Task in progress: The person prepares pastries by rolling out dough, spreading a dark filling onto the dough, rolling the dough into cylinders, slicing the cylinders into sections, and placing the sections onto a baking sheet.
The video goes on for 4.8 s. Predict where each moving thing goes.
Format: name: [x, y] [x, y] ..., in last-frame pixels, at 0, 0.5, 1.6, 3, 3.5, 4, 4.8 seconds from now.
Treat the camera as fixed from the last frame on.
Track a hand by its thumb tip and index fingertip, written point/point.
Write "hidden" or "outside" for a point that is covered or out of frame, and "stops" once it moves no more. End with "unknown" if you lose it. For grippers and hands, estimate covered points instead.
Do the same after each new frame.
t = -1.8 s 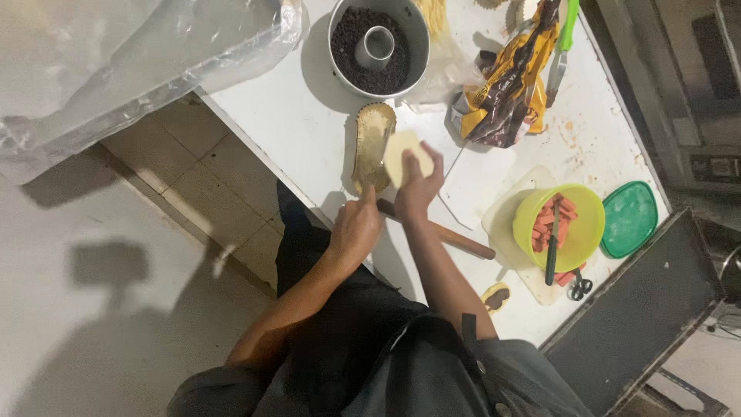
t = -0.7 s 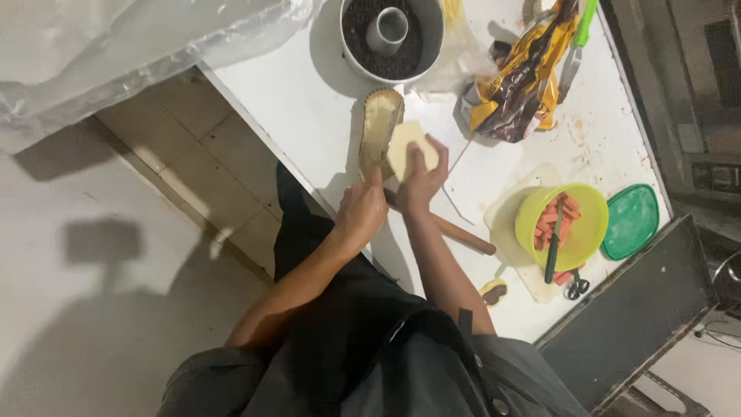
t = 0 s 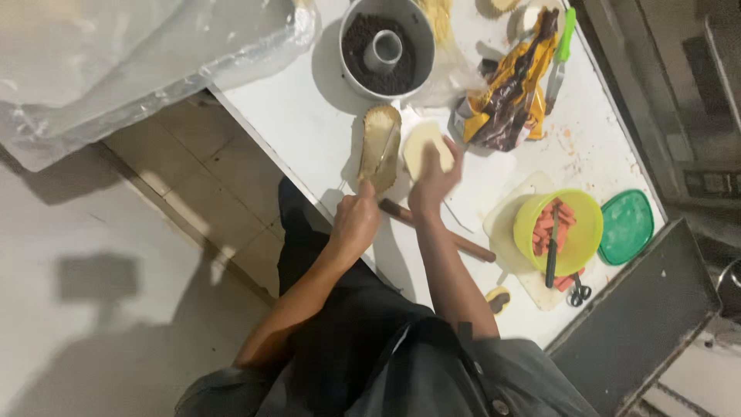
pale yellow cheese block: [426, 149] [425, 166] [365, 187] [289, 81] stops
small metal hand grater: [388, 145] [391, 152] [319, 119] [307, 57] stops
left hand: [370, 204]/[369, 195] [381, 199]/[383, 204] [291, 148]/[289, 146] [291, 173]/[298, 162] [293, 162]/[302, 148] [295, 171]/[301, 162] [289, 167]/[294, 161]
right hand: [436, 146]/[450, 139] [425, 161]/[445, 155] [345, 212]/[384, 175] [312, 154]/[320, 132] [307, 135]/[314, 110] [330, 149]/[343, 132] [310, 125]/[311, 119]

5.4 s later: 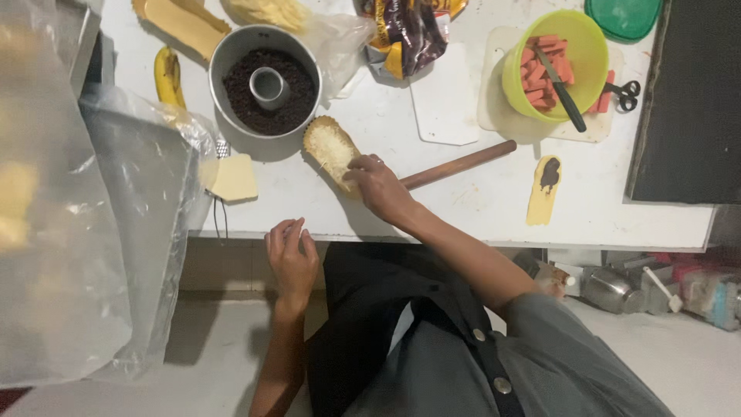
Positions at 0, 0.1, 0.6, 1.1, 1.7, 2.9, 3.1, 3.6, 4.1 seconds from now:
oval paper cup of grated cheese: [335, 154] [335, 154] [335, 154] [313, 174] [393, 144] stops
pinch of grated cheese: hidden hidden hidden hidden hidden hidden [442, 135] [547, 168] [542, 168]
left hand: [303, 230]/[302, 219] [312, 224]/[313, 215] [306, 190]/[304, 191] [284, 195]/[274, 188] [368, 159]/[365, 151] [359, 189]/[352, 174] [377, 199]/[370, 186] [473, 210]/[468, 198] [513, 202]/[509, 189]
right hand: [354, 176]/[344, 179] [360, 180]/[354, 177] [430, 203]/[427, 194] [526, 227]/[533, 211] [440, 174]/[435, 159] [413, 135]/[413, 124] [447, 144]/[446, 129] [562, 174]/[556, 163] [557, 175]/[550, 169]

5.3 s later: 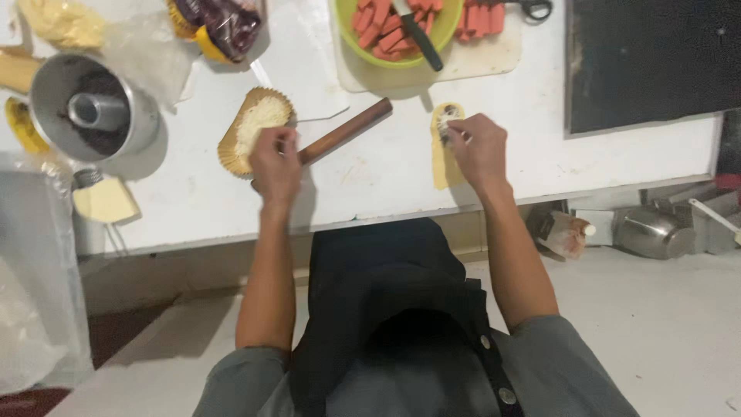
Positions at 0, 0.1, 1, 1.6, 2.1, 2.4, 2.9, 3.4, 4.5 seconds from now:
left hand: [292, 138]/[291, 134] [269, 141]/[269, 134] [243, 145]/[236, 142] [425, 128]/[426, 119] [452, 126]/[448, 131] [446, 122]/[445, 116] [434, 118]/[438, 112] [438, 130]/[443, 117] [447, 158]/[448, 147]
right hand: [452, 133]/[450, 123] [452, 134]/[448, 123] [464, 150]/[463, 139] [478, 146]/[473, 136] [463, 122]/[459, 116] [461, 118]/[456, 110] [453, 118]/[445, 107] [460, 129]/[452, 109] [455, 157]/[455, 147]

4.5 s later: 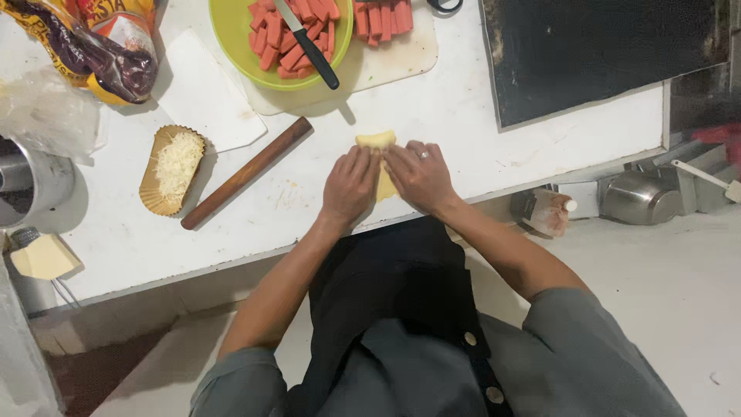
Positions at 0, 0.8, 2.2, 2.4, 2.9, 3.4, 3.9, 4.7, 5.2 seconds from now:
left hand: [378, 167]/[378, 155] [363, 149]/[363, 138] [378, 167]/[380, 158] [379, 173]/[380, 163] [371, 147]/[370, 137] [368, 137]/[362, 124] [368, 135]/[367, 115] [382, 212]/[376, 175] [348, 232]/[340, 205]
right hand: [384, 166]/[383, 155] [392, 141]/[390, 134] [386, 164]/[382, 158] [382, 168]/[382, 160] [384, 147]/[379, 134] [380, 141]/[383, 130] [375, 132]/[376, 123] [396, 199]/[390, 171] [409, 168]/[414, 145]

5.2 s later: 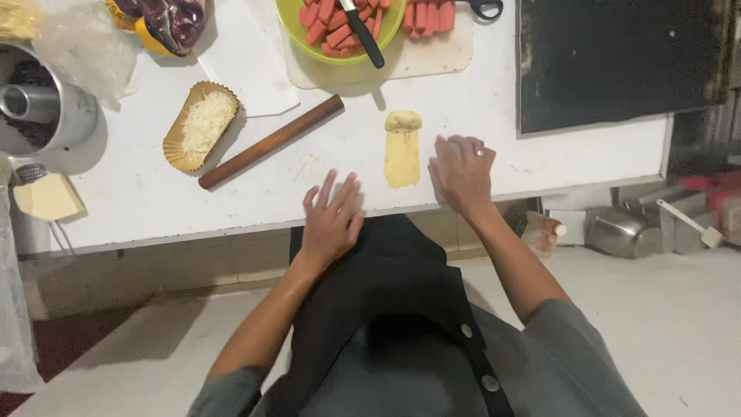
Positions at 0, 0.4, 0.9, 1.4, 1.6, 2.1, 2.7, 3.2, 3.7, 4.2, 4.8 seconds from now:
white plastic dough scraper: [250, 67] [250, 67] [250, 67] [250, 67] [250, 67] [250, 67] [250, 67] [250, 67] [250, 67] [206, 90] [327, 204]
left hand: [364, 212]/[360, 184] [275, 229]/[266, 206] [206, 238]/[197, 222] [202, 222]/[202, 210] [184, 215]/[180, 209] [54, 214]/[9, 215] [211, 178]/[173, 151] [188, 105]/[143, 65] [259, 81]/[180, 51] [204, 98]/[163, 107] [321, 219]/[302, 219]
right hand: [430, 159]/[437, 139] [426, 154]/[428, 150] [409, 140]/[409, 136] [393, 163]/[389, 146] [381, 181]/[392, 155] [368, 216]/[372, 208] [382, 229]/[398, 225] [440, 271]/[448, 271] [429, 226]/[436, 225] [514, 206]/[515, 206] [449, 190]/[450, 185]

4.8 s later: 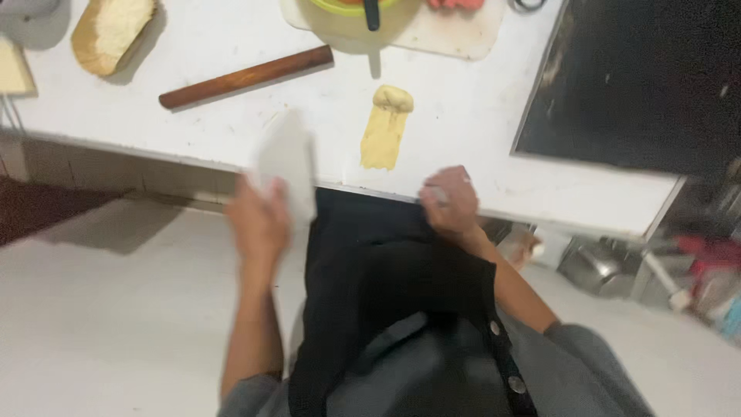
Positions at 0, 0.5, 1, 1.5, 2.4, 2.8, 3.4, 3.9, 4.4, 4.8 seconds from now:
white plastic dough scraper: [286, 168] [388, 164] [391, 147] [391, 145] [379, 179] [378, 175] [375, 149] [372, 138] [369, 145] [365, 135]
left hand: [276, 182]/[258, 174] [367, 206]/[361, 210] [375, 189]/[370, 184] [377, 191]/[371, 182] [355, 223]/[364, 205] [363, 211]/[364, 197] [355, 199]/[356, 172] [357, 178]/[355, 180] [355, 192]/[352, 177] [351, 180]/[349, 165]
right hand: [421, 190]/[424, 186] [378, 215]/[355, 173] [390, 187]/[361, 160] [390, 183]/[361, 157] [373, 207]/[358, 198] [369, 204]/[359, 196] [367, 181]/[357, 167] [366, 164]/[351, 152] [364, 178]/[350, 165] [362, 158]/[347, 149]

